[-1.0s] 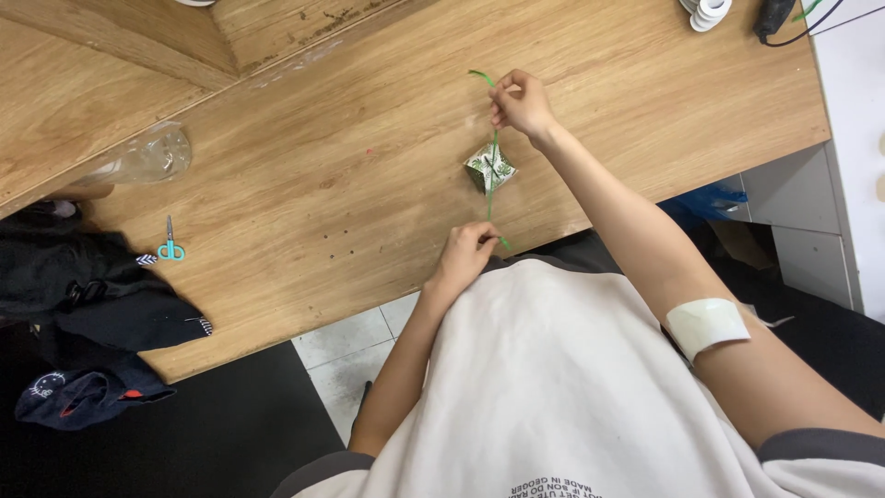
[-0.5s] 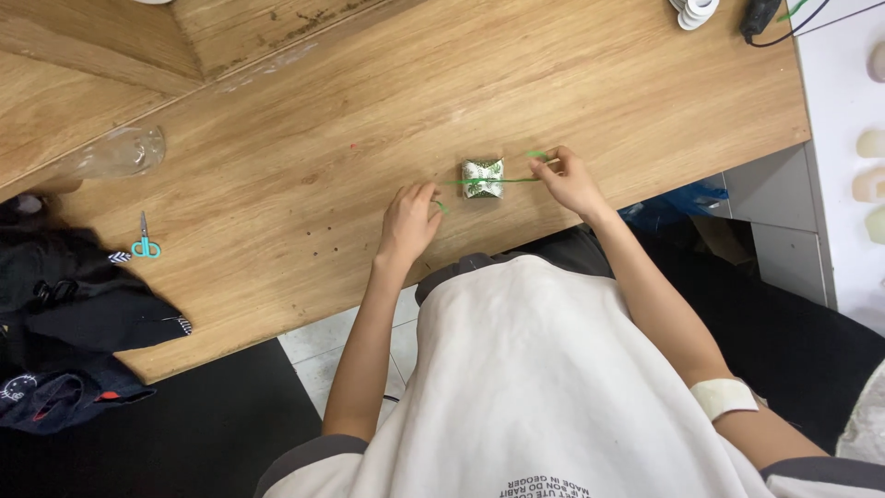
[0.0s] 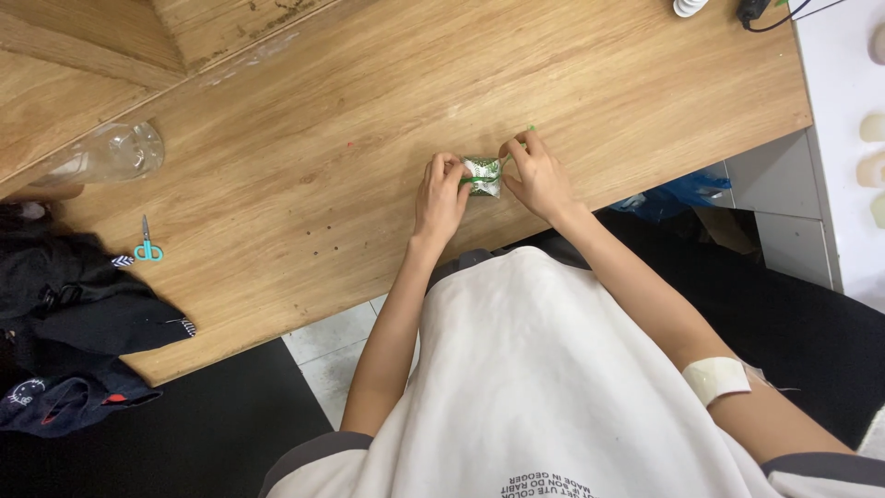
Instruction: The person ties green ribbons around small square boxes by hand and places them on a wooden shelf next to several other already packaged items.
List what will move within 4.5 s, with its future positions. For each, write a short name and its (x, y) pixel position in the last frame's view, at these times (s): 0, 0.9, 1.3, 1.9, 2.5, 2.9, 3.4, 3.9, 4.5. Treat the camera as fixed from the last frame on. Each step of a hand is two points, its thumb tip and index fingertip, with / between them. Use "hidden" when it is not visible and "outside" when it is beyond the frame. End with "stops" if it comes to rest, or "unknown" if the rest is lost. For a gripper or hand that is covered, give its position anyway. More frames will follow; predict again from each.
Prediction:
small green and white leaf-patterned gift box: (481, 177) (494, 177) (493, 174) (496, 179) (496, 184) (484, 171) (476, 154) (487, 189) (483, 185)
green ribbon: (483, 177) (495, 161) (494, 163) (504, 174) (494, 168) (493, 165) (490, 155) (486, 168) (485, 188)
left hand: (470, 186)/(466, 175) (488, 165)/(491, 156) (486, 164)/(487, 157) (495, 174)/(504, 168) (483, 165)/(493, 163) (491, 168)/(489, 168) (484, 164)/(484, 157) (478, 162)/(481, 154) (474, 188)/(478, 180)
right hand: (507, 179)/(503, 154) (512, 159)/(506, 152) (507, 161)/(506, 160) (503, 164)/(500, 162) (500, 168)/(494, 166) (503, 164)/(504, 160) (501, 166)/(505, 163) (486, 178)/(483, 142) (494, 186)/(494, 178)

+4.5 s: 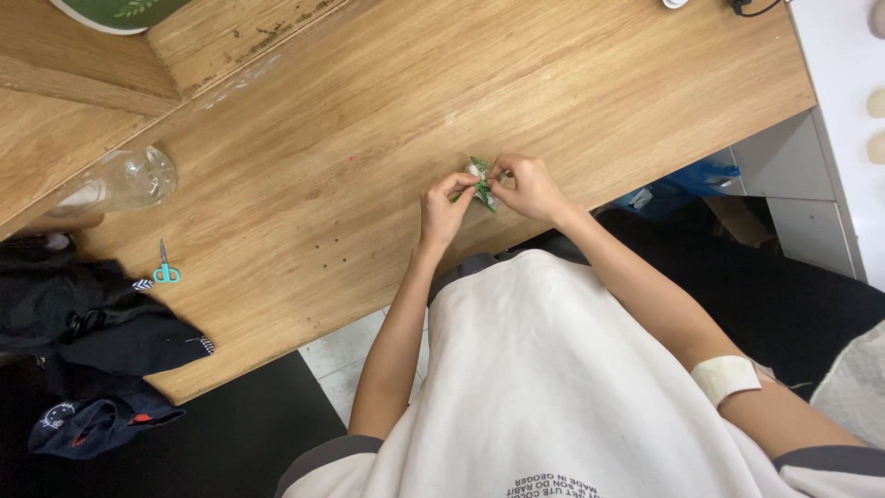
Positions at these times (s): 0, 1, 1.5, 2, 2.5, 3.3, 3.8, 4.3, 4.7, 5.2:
small green and white leaf-patterned gift box: (481, 183) (490, 208) (549, 172) outside outside outside hidden hidden hidden hidden
green ribbon: (483, 185) (489, 202) (541, 153) outside outside hidden hidden hidden hidden hidden
left hand: (472, 186)/(476, 178) (490, 231)/(481, 184) (528, 200)/(540, 134) outside outside unknown
right hand: (492, 183)/(492, 175) (505, 232)/(498, 175) (554, 210)/(563, 116) outside outside outside outside (433, 494)/(403, 347) (550, 482)/(414, 429) (657, 483)/(528, 448)

